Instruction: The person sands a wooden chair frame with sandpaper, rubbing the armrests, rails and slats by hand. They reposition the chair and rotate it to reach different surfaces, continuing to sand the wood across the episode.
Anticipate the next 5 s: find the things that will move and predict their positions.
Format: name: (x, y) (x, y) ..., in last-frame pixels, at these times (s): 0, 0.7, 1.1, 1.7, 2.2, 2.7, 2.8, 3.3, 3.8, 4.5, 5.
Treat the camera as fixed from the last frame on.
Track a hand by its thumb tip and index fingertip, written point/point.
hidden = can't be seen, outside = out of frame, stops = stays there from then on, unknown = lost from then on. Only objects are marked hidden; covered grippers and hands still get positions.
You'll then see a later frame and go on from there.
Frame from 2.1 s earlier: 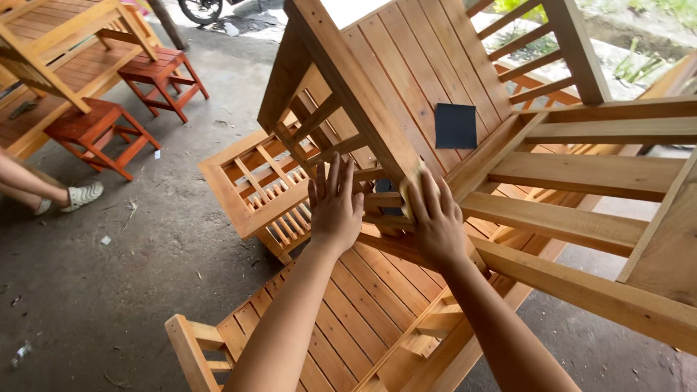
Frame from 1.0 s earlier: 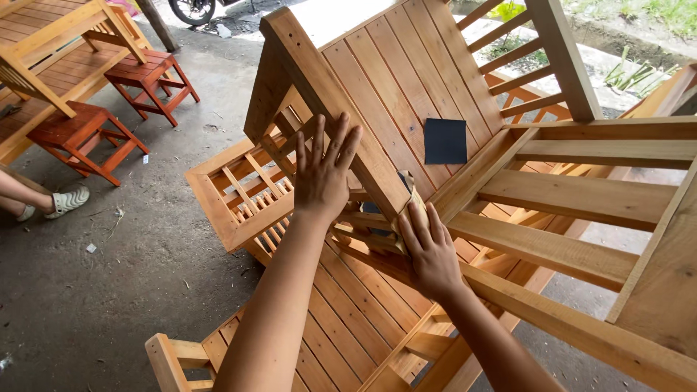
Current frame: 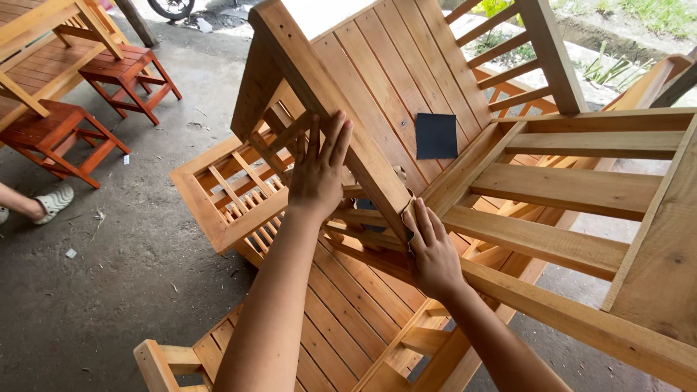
worn tan-backed sandpaper piece: (413, 221) (369, 155) (413, 216) (408, 218) (416, 211) (347, 137) (364, 156) (347, 124) (338, 111) (324, 92) (298, 54)
left hand: (323, 164)/(347, 120) (301, 192)/(297, 144) (303, 200)/(293, 154) (306, 197)/(298, 149) (298, 188)/(287, 142) (280, 173)/(267, 123) (278, 169)/(263, 120) (259, 156)/(240, 106) (251, 142)/(228, 90) (246, 145)/(222, 94) (251, 148)/(224, 100)
right hand: (402, 240)/(402, 204) (359, 181)/(367, 140) (404, 237)/(406, 201) (399, 234)/(402, 196) (403, 238)/(408, 202) (341, 160)/(339, 120) (354, 180)/(355, 141) (341, 161)/(337, 123) (293, 90)/(265, 49) (320, 128)/(323, 81) (290, 87)/(294, 36)

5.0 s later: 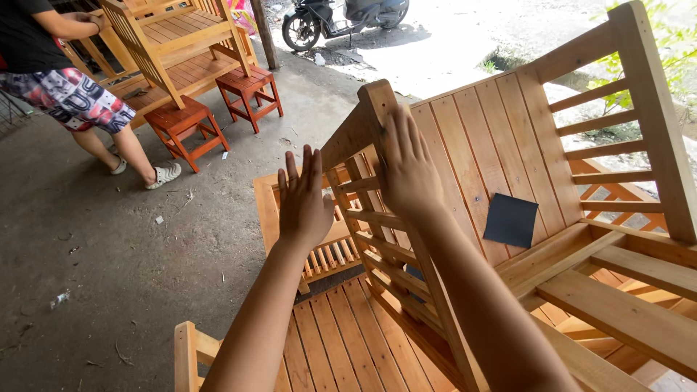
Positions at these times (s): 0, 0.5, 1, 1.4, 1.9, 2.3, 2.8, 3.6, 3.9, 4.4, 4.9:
worn tan-backed sandpaper piece: (392, 131) (371, 102) (383, 124) (430, 221) (400, 163) (377, 119) (423, 222) (436, 246) (415, 184) (433, 216) (451, 251)
left hand: (325, 196)/(316, 151) (327, 195)/(318, 149) (327, 196)/(316, 151) (330, 194)/(325, 149) (334, 195)/(329, 149) (332, 198)/(319, 153) (333, 199)/(328, 154) (342, 211)/(340, 166) (345, 219)/(345, 174) (356, 229)/(358, 185) (340, 251)/(338, 207)
right hand: (376, 157)/(394, 115) (373, 130)/(377, 78) (377, 147)/(380, 102) (414, 240)/(430, 202) (389, 184)/(404, 143) (377, 146)/(381, 103) (409, 237)/(419, 200) (421, 257)/(432, 222) (404, 205)/(413, 165) (421, 236)/(438, 200) (435, 264)/(450, 228)

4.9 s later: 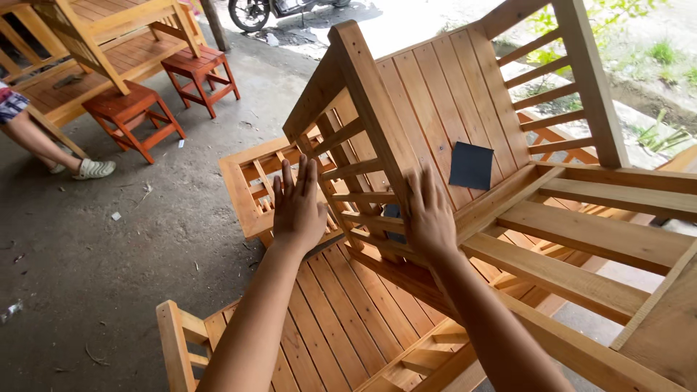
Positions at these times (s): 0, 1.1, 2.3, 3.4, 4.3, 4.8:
worn tan-backed sandpaper piece: (418, 191) (469, 232) (475, 251) (479, 296) (480, 261) (460, 246)
left hand: (315, 203)/(310, 159) (315, 224)/(319, 182) (367, 219)/(388, 180) (392, 201)/(428, 174) (433, 209)/(455, 159) (427, 202)/(439, 153)
right hand: (405, 205)/(415, 169) (450, 247)/(467, 215) (452, 265)/(476, 218) (472, 293)/(490, 276) (443, 264)/(479, 244) (432, 256)/(463, 232)

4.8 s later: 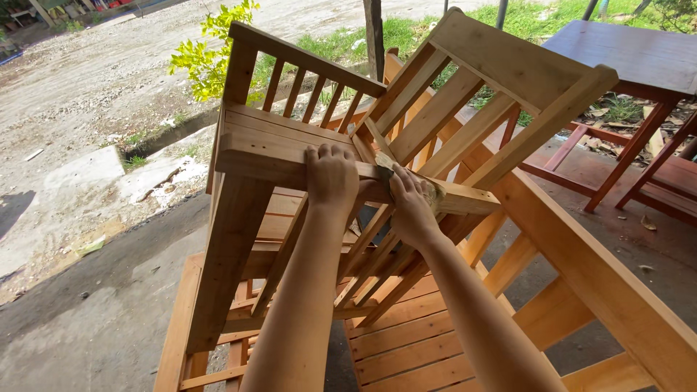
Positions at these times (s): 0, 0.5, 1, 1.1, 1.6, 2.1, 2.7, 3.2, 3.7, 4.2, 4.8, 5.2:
worn tan-backed sandpaper piece: (408, 182) (373, 190) (306, 203) (305, 200) (311, 201) (315, 193) (285, 203) (260, 200) (247, 199) (240, 203) (259, 199) (174, 213)
left hand: (373, 182)/(339, 154) (281, 215)/(236, 199) (239, 209)/(233, 203) (250, 211)/(235, 203) (252, 212)/(231, 210) (238, 208)/(226, 203) (157, 219)/(166, 226) (143, 218)/(144, 215) (121, 222)/(113, 195) (122, 213)/(113, 192) stops
right hand: (405, 208)/(399, 174) (360, 206)/(352, 186) (302, 220)/(292, 195) (300, 220)/(289, 197) (310, 230)/(289, 205) (326, 213)/(306, 194) (274, 205)/(291, 209) (252, 211)/(264, 220) (242, 200)/(270, 217) (244, 210)/(266, 224) (266, 209)/(281, 218) (180, 228)/(198, 232)

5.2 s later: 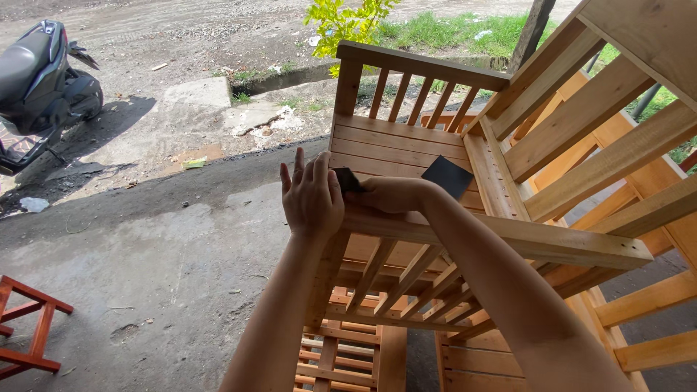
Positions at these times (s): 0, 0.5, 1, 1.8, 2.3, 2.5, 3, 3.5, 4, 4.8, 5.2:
worn tan-backed sandpaper piece: (347, 181) (342, 181) (437, 196) (405, 193) (432, 195) (444, 197) (471, 201) (447, 197) (430, 196) (525, 207) (429, 190)
left hand: (330, 171)/(324, 151) (331, 175)/(329, 158) (333, 182)/(333, 168) (365, 187)/(351, 204) (359, 187)/(348, 201) (356, 187)/(346, 200) (389, 198)/(376, 210) (386, 197)/(372, 211) (385, 196)/(372, 208) (366, 194)/(354, 200) (356, 192)/(344, 200)
right hand: (354, 198)/(358, 204) (339, 196)/(334, 200) (437, 208)/(445, 222) (410, 204)/(426, 219) (441, 208)/(451, 221) (455, 212)/(458, 217) (477, 215)/(486, 221) (459, 210)/(463, 218) (442, 210)/(453, 218) (529, 215)/(532, 224) (444, 204)/(457, 211)

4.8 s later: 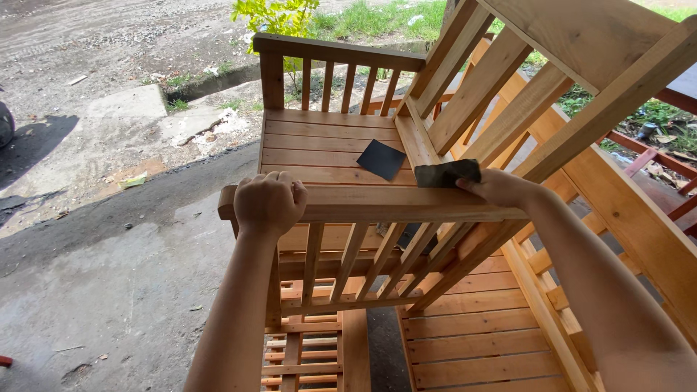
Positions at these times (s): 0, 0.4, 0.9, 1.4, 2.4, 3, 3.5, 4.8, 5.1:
worn tan-backed sandpaper piece: (448, 174) (361, 171) (349, 172) (423, 176) (439, 176) (319, 178) (373, 178) (355, 184) (360, 198)
left hand: (296, 180)/(287, 188) (286, 180)/(277, 190) (274, 176)/(268, 192) (310, 180)/(302, 196) (330, 183)/(319, 198) (284, 185)/(276, 189) (287, 183)/(279, 188) (232, 180)/(240, 179) (243, 182)/(254, 182)
right hand: (450, 181)/(457, 188) (376, 181)/(391, 187) (361, 185)/(377, 191) (436, 182)/(434, 188) (449, 186)/(450, 189) (326, 189)/(339, 199) (372, 188)/(372, 193) (360, 192)/(363, 188) (331, 221)/(322, 186)

